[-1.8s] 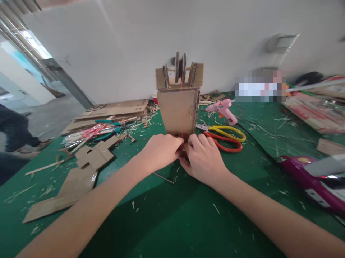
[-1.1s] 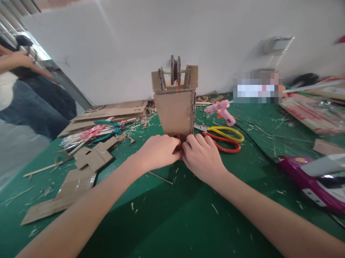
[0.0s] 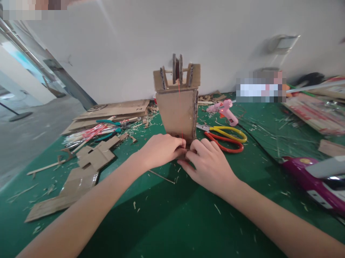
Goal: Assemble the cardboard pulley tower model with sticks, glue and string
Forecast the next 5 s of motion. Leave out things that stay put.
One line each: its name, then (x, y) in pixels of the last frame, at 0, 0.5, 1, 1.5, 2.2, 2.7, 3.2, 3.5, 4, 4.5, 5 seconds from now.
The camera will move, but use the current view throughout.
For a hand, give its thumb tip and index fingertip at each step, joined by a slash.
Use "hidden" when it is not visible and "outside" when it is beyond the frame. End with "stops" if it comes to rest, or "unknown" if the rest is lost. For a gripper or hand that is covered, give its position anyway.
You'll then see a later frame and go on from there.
left hand: (184, 151)/(179, 153) (182, 154)/(178, 153) (177, 153)/(175, 156) (183, 151)/(176, 156) (182, 151)/(183, 154) (180, 154)/(181, 155) stops
right hand: (183, 159)/(190, 158) (188, 156)/(191, 152) (188, 152)/(189, 152) (189, 149)/(189, 151) (189, 151)/(191, 150) (187, 156)/(190, 158) (186, 159)/(189, 161) (186, 163)/(189, 164) (188, 164)/(189, 165) (187, 166)/(190, 169) (189, 159)/(189, 156)

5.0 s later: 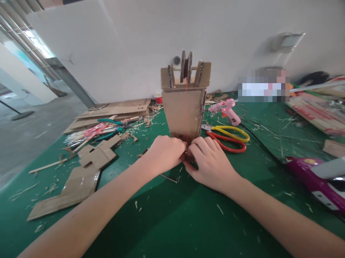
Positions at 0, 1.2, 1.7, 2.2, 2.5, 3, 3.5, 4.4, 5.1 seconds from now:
left hand: (182, 153)/(179, 154) (180, 152)/(176, 156) (183, 152)/(177, 156) (184, 151)/(177, 157) (186, 153)/(181, 157) (186, 152)/(184, 154) (188, 150)/(189, 154) (188, 154)/(183, 154) (183, 153)/(182, 151)
right hand: (191, 159)/(192, 156) (187, 153)/(191, 154) (188, 153)/(192, 153) (192, 150)/(192, 151) (194, 153)/(193, 153) (195, 154)/(194, 153) (191, 153)/(192, 157) (196, 155)/(195, 153) (190, 157)/(193, 152)

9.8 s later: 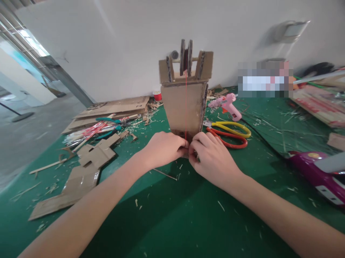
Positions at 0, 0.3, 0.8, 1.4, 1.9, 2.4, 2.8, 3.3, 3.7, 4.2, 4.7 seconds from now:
right hand: (194, 151)/(194, 152) (195, 151)/(196, 148) (193, 149)/(196, 151) (191, 150)/(190, 152) (190, 152)/(189, 154) (199, 149)/(196, 151) (209, 154)/(209, 152) (209, 154)/(210, 156) stops

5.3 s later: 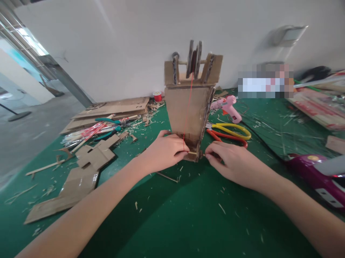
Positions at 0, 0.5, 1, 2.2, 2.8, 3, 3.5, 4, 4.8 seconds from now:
right hand: (209, 155)/(210, 159) (210, 153)/(209, 157) (210, 149)/(207, 151) (193, 149)/(194, 150) stops

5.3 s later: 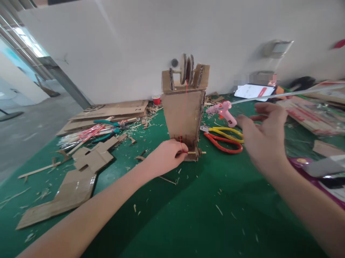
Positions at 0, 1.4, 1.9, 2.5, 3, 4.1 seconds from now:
cardboard pulley tower: (183, 110) (175, 107) (175, 106) (175, 105) stops
red string: (180, 139) (176, 131) stops
pink hot glue gun: (223, 109) (227, 122) (229, 153) (213, 149) stops
left hand: (185, 153)/(187, 158) (180, 143)/(182, 146) stops
right hand: (235, 117)/(251, 106) (217, 131)/(215, 133) (217, 161)/(224, 167) (207, 158)/(210, 163) (206, 159)/(205, 161) (205, 157)/(213, 164)

